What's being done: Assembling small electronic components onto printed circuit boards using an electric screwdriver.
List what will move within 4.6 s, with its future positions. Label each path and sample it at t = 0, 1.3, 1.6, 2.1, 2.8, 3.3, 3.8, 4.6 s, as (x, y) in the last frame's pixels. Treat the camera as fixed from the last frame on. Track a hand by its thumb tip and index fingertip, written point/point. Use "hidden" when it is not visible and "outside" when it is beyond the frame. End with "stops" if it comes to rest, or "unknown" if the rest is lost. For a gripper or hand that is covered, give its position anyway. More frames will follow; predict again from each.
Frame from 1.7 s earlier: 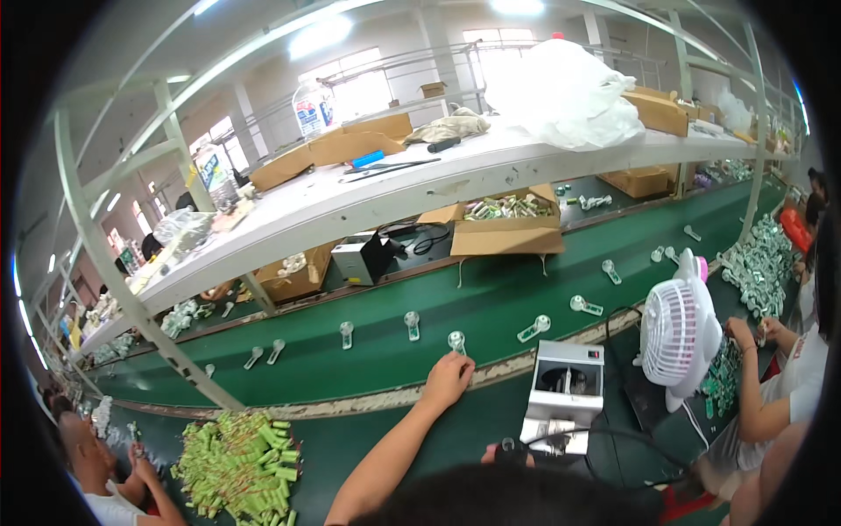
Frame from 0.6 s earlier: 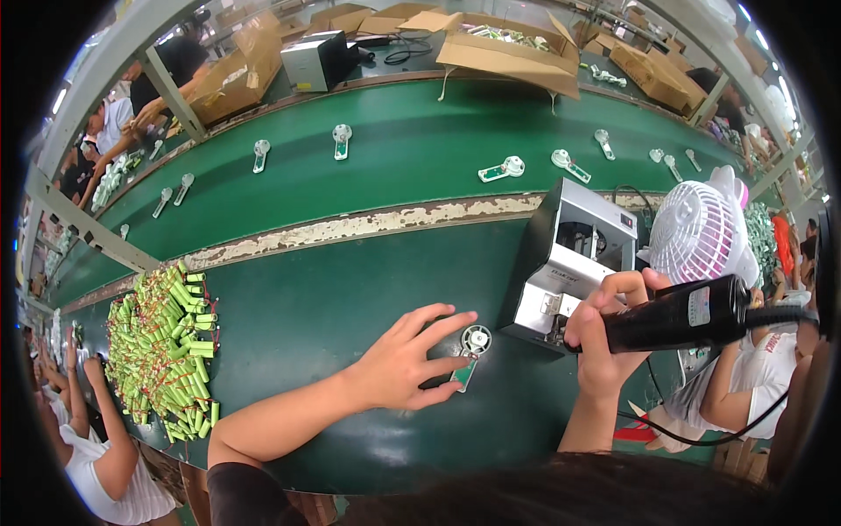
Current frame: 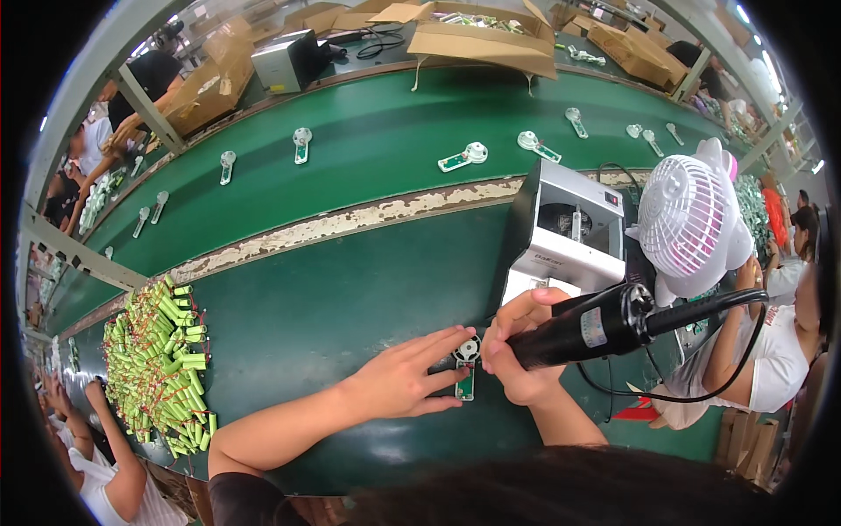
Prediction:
black electric screwdriver: (581, 330) (542, 352) (537, 363) (572, 348) (602, 349) (656, 293) (595, 336) (540, 357)
white housing with green circuit board: (465, 367) (462, 376) (458, 380) (439, 377) (270, 160) stops
white housing with green circuit board: (463, 158) (463, 158) (463, 158) (463, 158) (394, 167) (443, 304) (462, 361) (456, 369)
left hand: (459, 403)/(462, 375) (456, 405)/(456, 394) (455, 404)/(454, 391) (455, 401)/(448, 385) (373, 191)/(376, 183) (432, 361)/(447, 352) (456, 395)/(451, 376) (458, 400)/(452, 380)
right hand: (488, 346)/(532, 290) (464, 361)/(491, 311) (461, 365)/(482, 328) (480, 361)/(524, 310) (507, 354)/(571, 300) (572, 284)/(635, 239) (502, 342)/(556, 290) (462, 353)/(491, 320)

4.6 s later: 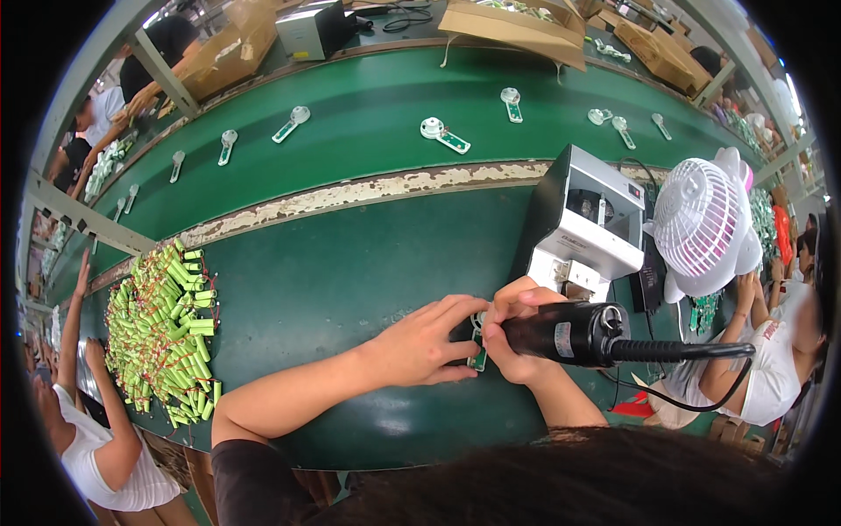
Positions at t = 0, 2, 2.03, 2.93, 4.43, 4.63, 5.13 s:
black electric screwdriver: (562, 334) (617, 339) (617, 340) (584, 337) (679, 295) (658, 277) (614, 330)
white housing with green circuit board: (478, 342) (225, 168) stops
white housing with green circuit board: (444, 134) (472, 326) (472, 326) (469, 337) (349, 115) stops
white housing with green circuit board: (511, 104) (511, 104) (511, 104) (511, 104) (472, 301) (472, 306) (481, 325)
left hand: (472, 374)/(468, 354) (467, 368)/(468, 353) (467, 368)/(467, 353) (468, 370)/(467, 354) (462, 351)/(473, 338) (469, 349)/(477, 328) (472, 368)/(480, 348)
right hand: (484, 326)/(520, 294) (524, 326)/(594, 286) (522, 326)/(592, 286) (495, 326)/(544, 285) (621, 269)/(693, 245) (587, 288)/(646, 229) (522, 316)/(587, 274)

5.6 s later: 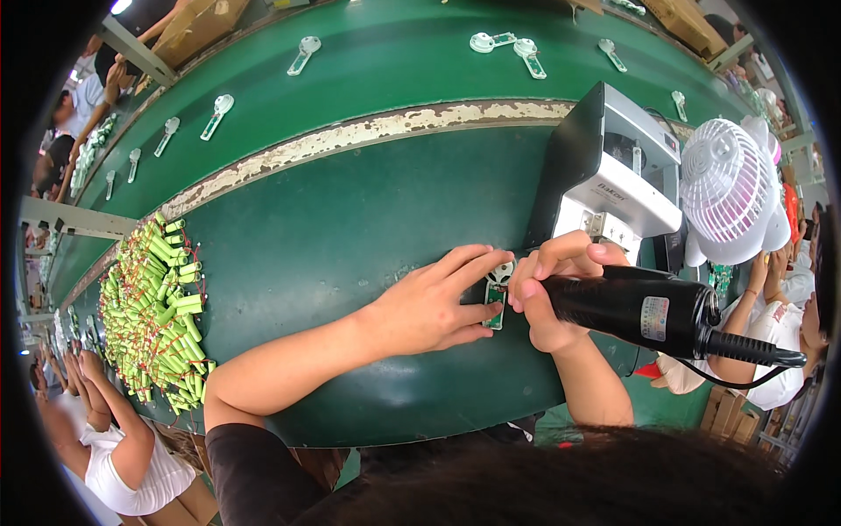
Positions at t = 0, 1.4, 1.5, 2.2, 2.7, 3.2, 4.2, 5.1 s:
black electric screwdriver: (628, 308) (567, 271) (570, 272) (731, 309) (686, 289) (641, 302) (623, 290) (601, 298)
white housing with green circuit board: (497, 293) (218, 92) stops
white housing with green circuit board: (490, 42) (490, 42) (489, 23) (504, 299) (496, 285) (498, 291) (496, 299) (491, 273)
left hand: (485, 334)/(493, 312) (443, 68)/(447, 36) (443, 68)/(442, 44) (470, 304)/(499, 309) (479, 328)/(491, 307) (479, 333)/(489, 316) (475, 331)/(481, 316) (480, 320)/(486, 302)
right hand: (525, 281)/(595, 243) (490, 282)/(533, 228) (490, 286)/(527, 233) (667, 246)/(743, 245) (590, 275)/(672, 219) (535, 271)/(609, 230) (514, 281)/(573, 227) (500, 309)/(523, 277)

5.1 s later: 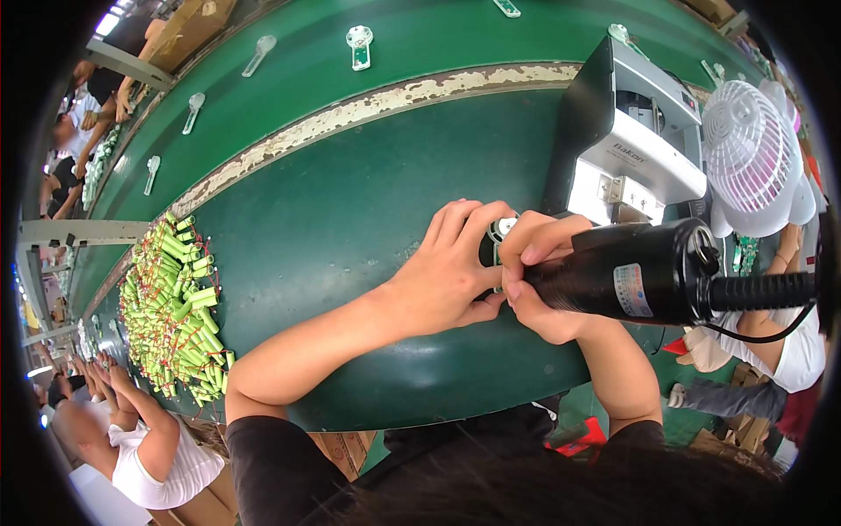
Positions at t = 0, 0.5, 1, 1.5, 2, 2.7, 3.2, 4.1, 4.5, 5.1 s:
black electric screwdriver: (620, 274) (634, 245) (592, 218) (599, 216) (768, 242) (671, 242) (643, 249) (570, 256) (711, 303) (744, 237)
white housing with green circuit board: (501, 247) (506, 255) (325, 42) (330, 19) stops
white housing with green circuit board: (359, 46) (359, 46) (359, 46) (301, 67) (522, 245) (518, 272) (516, 275) (335, 16) (225, 89) (225, 89)
white housing with green circuit board: (506, 7) (506, 7) (506, 7) (506, 7) (506, 7) (506, 7) (506, 7) (506, 7) (357, 44) (489, 129)
left hand: (495, 296)/(501, 277) (494, 298)/(505, 278) (351, 86)/(351, 59) (316, 93)/(315, 88) (484, 283)/(499, 272) (501, 308)/(506, 283) (505, 307)/(504, 281) (357, 53)/(351, 36) (387, 71)/(382, 65) (445, 185)/(462, 134)
right hand: (512, 285)/(533, 251) (523, 284)/(554, 218) (506, 261)/(542, 184) (516, 254)/(564, 180) (668, 203)/(753, 171) (557, 237)/(624, 175) (527, 249)/(580, 190) (493, 253)/(525, 198) (601, 234)/(710, 198) (651, 230)/(722, 150)

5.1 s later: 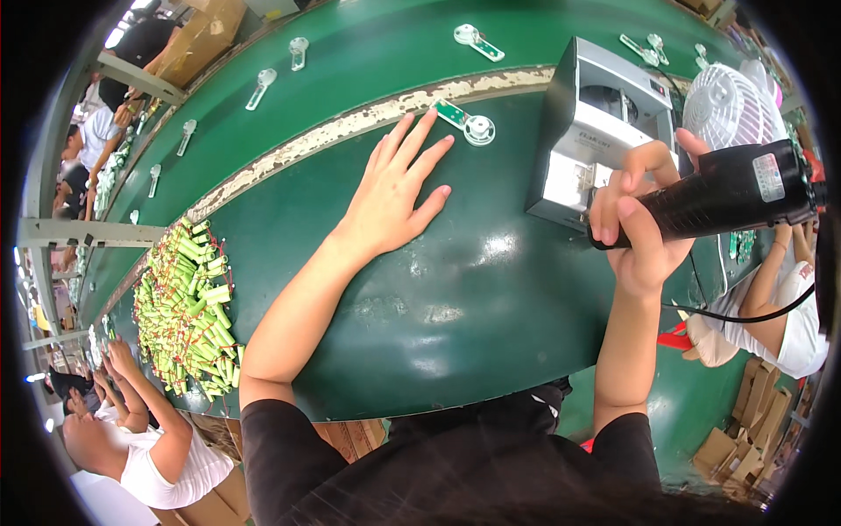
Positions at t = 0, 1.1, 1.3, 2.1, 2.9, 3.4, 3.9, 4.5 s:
black electric screwdriver: (712, 195) (663, 211) (647, 225) (593, 230) (637, 182) (715, 223) (647, 213) (627, 238)
white housing with green circuit board: (465, 122) (494, 243) (498, 255) (491, 265) (313, 51) stops
white housing with green circuit board: (478, 42) (478, 42) (478, 42) (478, 42) (386, 66) (503, 258) (487, 257) (487, 261)
left hand: (441, 185)/(454, 138) (490, 285)/(498, 255) (493, 297)/(499, 272) (492, 294)/(494, 271) (406, 76)/(385, 43) (489, 296)/(502, 260) (498, 305)/(496, 285) (500, 305)/(499, 284)
right hand: (622, 201)/(679, 120) (553, 226)/(615, 146) (535, 230)/(593, 156) (495, 242)/(503, 193) (542, 216)/(591, 127) (661, 184)/(705, 140) (557, 230)/(621, 129) (519, 238)/(565, 167)

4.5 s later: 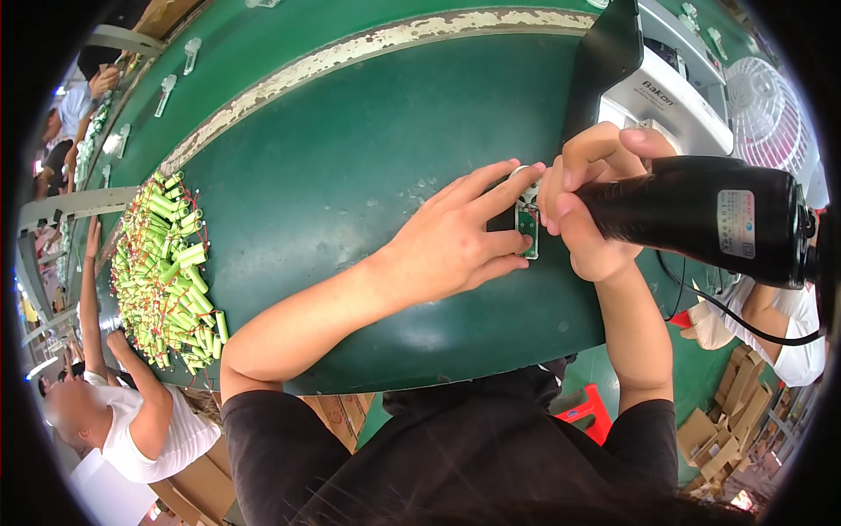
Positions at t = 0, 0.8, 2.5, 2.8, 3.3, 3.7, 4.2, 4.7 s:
black electric screwdriver: (694, 214) (626, 160) (627, 128) (627, 125) (629, 126) (626, 130) (730, 203) (774, 167)
white housing with green circuit board: (528, 218) outside outside stops
white housing with green circuit board: (694, 13) (694, 13) (694, 13) (694, 13) (694, 13) (694, 13) outside (533, 213)
left hand: (517, 267)/(519, 242) (424, 57)/(425, 35) unknown
right hand: (558, 192)/(635, 114) (522, 198)/(564, 107) (521, 190)/(544, 131) (524, 183)/(546, 128) (526, 184)/(546, 130) (526, 185)/(549, 120) (643, 175)/(715, 118) (677, 127)/(749, 98)

